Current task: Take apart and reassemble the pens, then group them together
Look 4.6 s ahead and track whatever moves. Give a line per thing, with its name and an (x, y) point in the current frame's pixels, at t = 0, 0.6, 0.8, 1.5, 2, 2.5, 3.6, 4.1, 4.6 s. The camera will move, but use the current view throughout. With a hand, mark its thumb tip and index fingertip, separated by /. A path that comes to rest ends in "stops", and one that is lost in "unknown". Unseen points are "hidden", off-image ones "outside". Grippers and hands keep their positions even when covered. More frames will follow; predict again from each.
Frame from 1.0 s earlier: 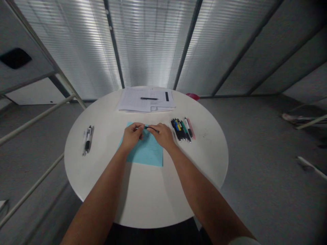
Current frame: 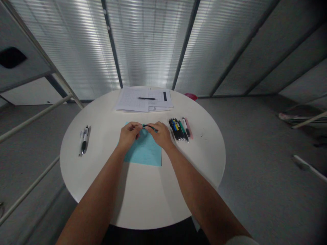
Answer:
green and black pen: (151, 127) (168, 119) (166, 120) (153, 130) stops
thin ink refill: hidden (145, 129) (145, 129) (141, 129) (141, 125) (138, 123) (135, 123) stops
left hand: (142, 126)/(141, 128) (128, 128)/(131, 124) (128, 129)/(130, 124) (133, 132)/(135, 128) (140, 126)/(142, 127) (135, 121)/(137, 122) (133, 120)/(134, 123) stops
right hand: (146, 127)/(146, 125) (169, 119)/(163, 121) (165, 119)/(161, 119) (151, 131)/(149, 130) (148, 127)/(146, 126) stops

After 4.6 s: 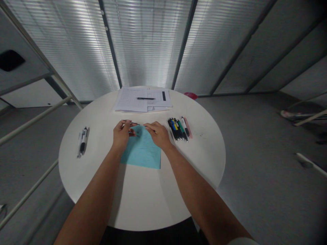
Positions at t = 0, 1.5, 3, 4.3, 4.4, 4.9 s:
thin ink refill: (133, 123) (147, 123) hidden hidden hidden hidden
left hand: (131, 121)/(131, 123) (132, 128)/(134, 125) (139, 133)/(139, 132) (133, 127)/(132, 126) (132, 129)/(132, 128) (132, 130)/(132, 126)

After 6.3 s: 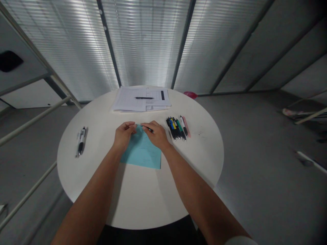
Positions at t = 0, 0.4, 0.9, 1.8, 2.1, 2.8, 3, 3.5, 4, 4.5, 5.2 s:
small pen tip cone: hidden hidden hidden hidden hidden hidden hidden (127, 131) (136, 125) (137, 125) (139, 127)
left hand: (137, 125)/(134, 124) (137, 126)/(135, 126) (138, 127)/(136, 127) (141, 128)/(140, 129) (141, 128)/(140, 130) (141, 129)/(140, 128) (135, 127)/(134, 122) (131, 131)/(131, 128) (137, 126)/(136, 126) (137, 126)/(137, 126) (139, 127)/(138, 128)

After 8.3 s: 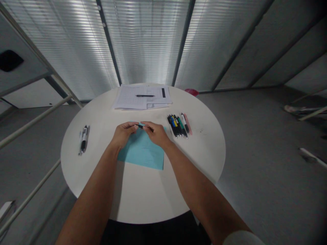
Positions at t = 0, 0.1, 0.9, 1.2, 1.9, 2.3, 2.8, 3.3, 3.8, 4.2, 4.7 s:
left hand: (138, 127)/(138, 125) (138, 128)/(138, 125) (138, 127)/(138, 124) (137, 127)/(137, 123) (137, 126)/(137, 123) (137, 126)/(137, 123) (137, 125)/(136, 123) (135, 124)/(134, 122) (134, 123)/(132, 121) stops
right hand: (144, 128)/(140, 124) (143, 130)/(142, 123) (145, 131)/(145, 128) (144, 129)/(143, 127) (143, 129)/(144, 128) (144, 127)/(144, 129) (145, 126)/(145, 131) (144, 127)/(144, 127) stops

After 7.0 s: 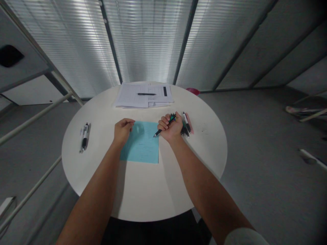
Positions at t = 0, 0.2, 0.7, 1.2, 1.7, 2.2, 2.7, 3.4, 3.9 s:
green and black pen: (165, 126) (165, 126) (158, 120) (163, 121) (161, 120) (160, 121) (160, 123) (161, 119) (166, 113)
right hand: (175, 112)/(171, 121) (175, 111)/(172, 121) (169, 109)/(158, 119) (159, 116)/(155, 123) (155, 118)/(156, 125) unknown

